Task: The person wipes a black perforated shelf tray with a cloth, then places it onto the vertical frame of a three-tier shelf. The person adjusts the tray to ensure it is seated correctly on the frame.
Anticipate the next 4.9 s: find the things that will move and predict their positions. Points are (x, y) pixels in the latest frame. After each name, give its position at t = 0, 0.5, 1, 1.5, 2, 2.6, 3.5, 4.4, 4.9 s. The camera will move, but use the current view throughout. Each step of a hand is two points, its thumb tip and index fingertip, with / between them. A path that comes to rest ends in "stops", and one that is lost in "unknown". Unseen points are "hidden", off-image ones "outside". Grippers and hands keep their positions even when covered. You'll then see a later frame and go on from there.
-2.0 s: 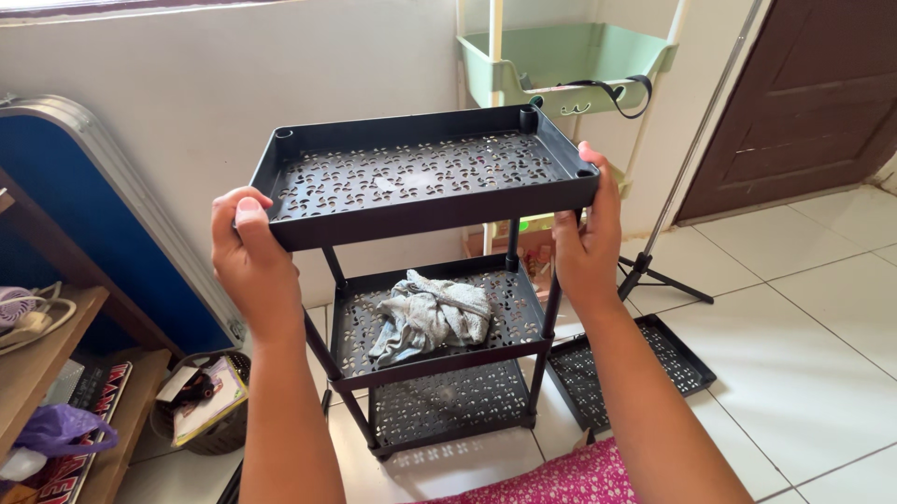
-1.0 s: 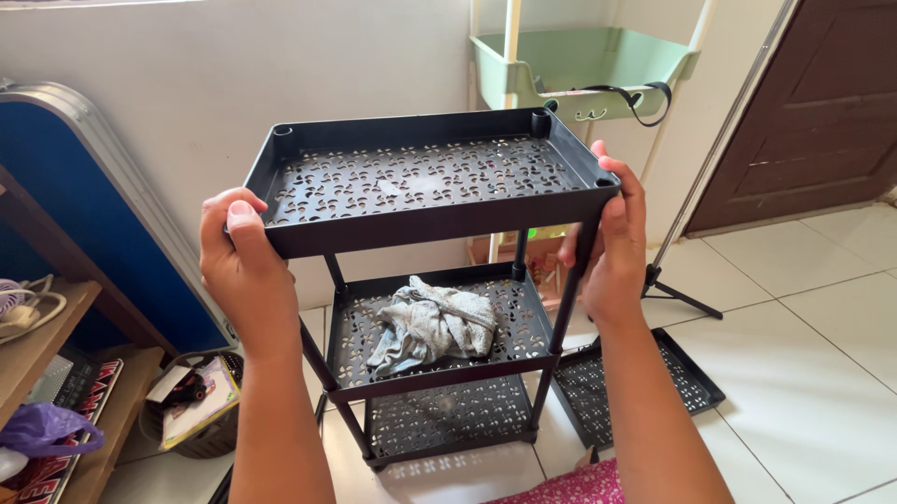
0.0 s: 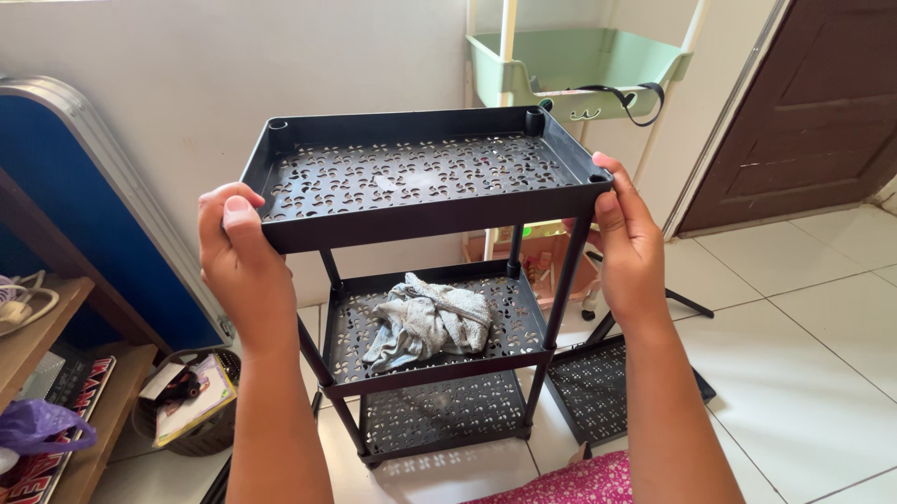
right hand: (606, 193)/(596, 158) (584, 203)/(593, 153) (566, 219)/(596, 152) (573, 211)/(598, 162) (573, 219)/(601, 163) (614, 172)/(600, 166) stops

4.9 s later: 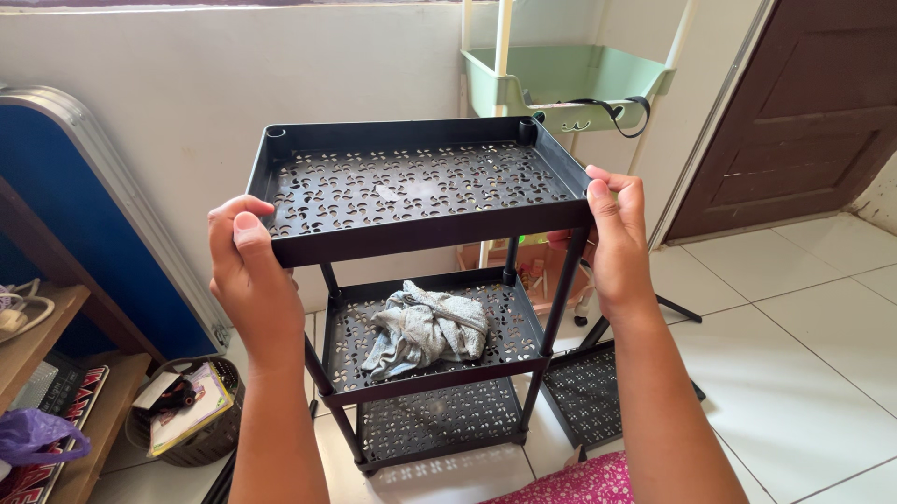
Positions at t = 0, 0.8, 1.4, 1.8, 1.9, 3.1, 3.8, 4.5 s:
left hand: (242, 218)/(269, 214) (256, 259)/(223, 214) (258, 251)/(234, 209) (304, 268)/(243, 204) (301, 261)/(243, 203) (250, 225)/(248, 195) stops
right hand: (601, 185)/(589, 177) (597, 184)/(584, 178) (602, 183)/(589, 178) (608, 180)/(597, 173) (608, 180)/(597, 173) (605, 184)/(593, 178) (598, 186)/(587, 180) (460, 208)/(456, 170)

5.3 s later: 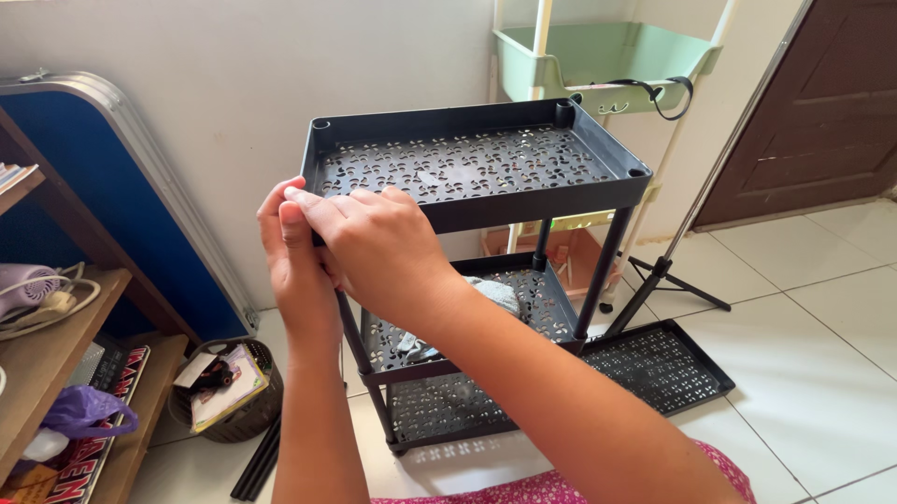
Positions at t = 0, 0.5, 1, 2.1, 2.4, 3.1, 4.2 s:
left hand: (282, 211)/(303, 185) (285, 234)/(293, 197) (300, 245)/(307, 242) (313, 247)/(333, 250) stops
right hand: (321, 250)/(313, 219) (322, 242)/(298, 198) (345, 256)/(299, 195) (338, 256)/(299, 193) (347, 260)/(297, 194) (346, 260)/(299, 197) (336, 257)/(298, 198)

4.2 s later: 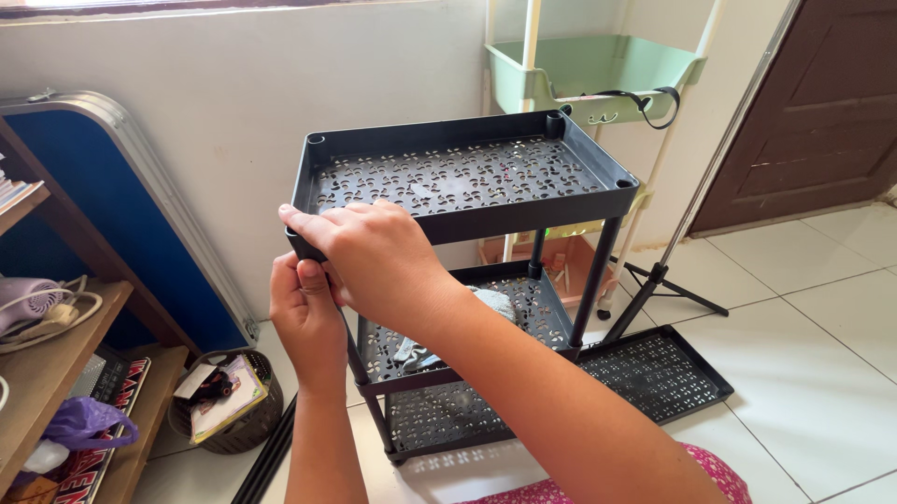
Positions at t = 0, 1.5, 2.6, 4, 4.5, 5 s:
left hand: (308, 260)/(327, 265) (305, 266)/(326, 270) (305, 274)/(278, 236) (301, 256)/(293, 222) stops
right hand: (330, 268)/(291, 211) (330, 269)/(291, 213) (468, 232)/(461, 171) (605, 214)/(627, 176) (617, 216)/(623, 176) (615, 218)/(624, 176)

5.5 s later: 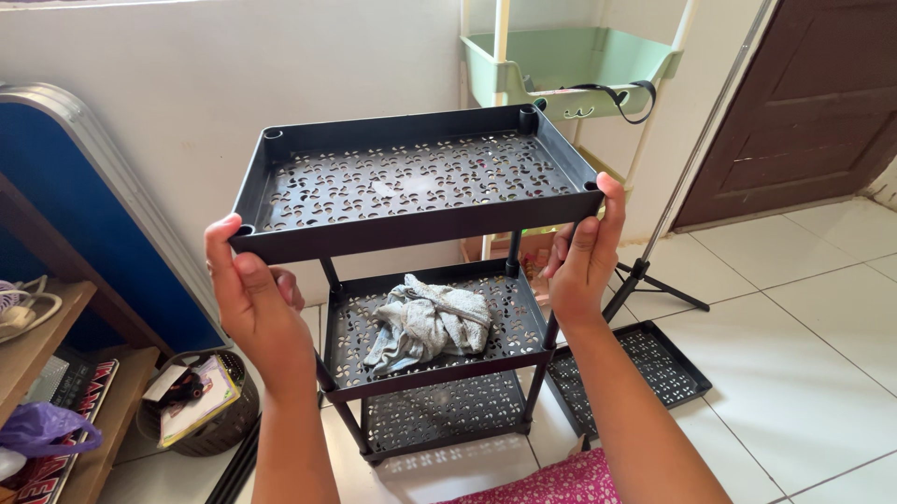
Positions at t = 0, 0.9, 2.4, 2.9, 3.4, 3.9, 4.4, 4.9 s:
left hand: (244, 255)/(240, 221) (277, 257)/(252, 210) (592, 226)/(612, 175) (582, 227)/(603, 189) (577, 221)/(613, 170) (583, 222)/(607, 171) (577, 219)/(599, 170) (586, 223)/(606, 177)
right hand: (592, 219)/(602, 177) (594, 218)/(603, 176) (574, 224)/(591, 186) (570, 226)/(575, 205) (583, 220)/(575, 197) (575, 226)/(589, 188) (577, 225)/(584, 184) (568, 228)/(587, 188)

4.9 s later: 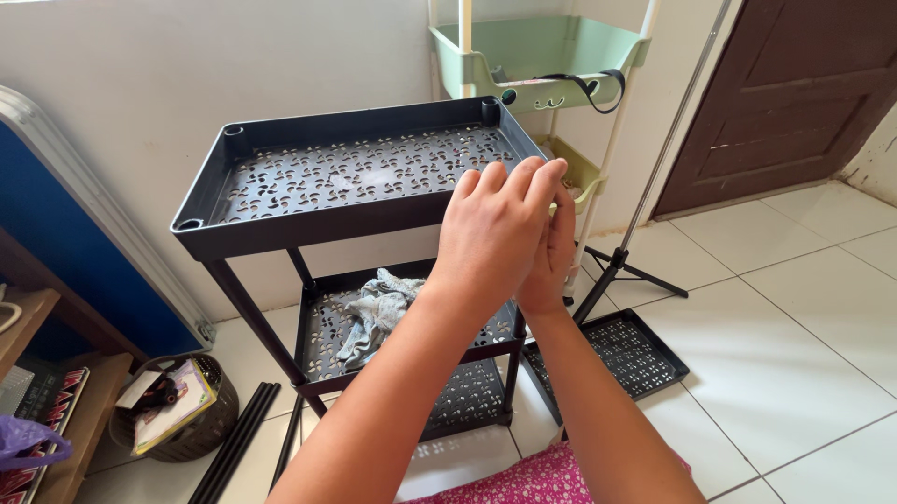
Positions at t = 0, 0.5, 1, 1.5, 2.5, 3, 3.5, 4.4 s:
black perforated shelf tray: (366, 174) (384, 166) (378, 169) (372, 168) stops
left hand: (539, 208)/(555, 161) (236, 209)/(236, 176) (179, 212)/(214, 212) (179, 248)/(182, 198) (211, 258)/(179, 210) (214, 256)/(181, 210) (208, 264)/(178, 213) (207, 268)/(210, 272)
right hand: (525, 214)/(545, 174) (548, 207)/(548, 177) (549, 205)/(547, 176) (549, 207)/(547, 178) (267, 240)/(216, 204) (271, 241)/(241, 208) (269, 241)/(235, 215) (265, 245)/(237, 221)

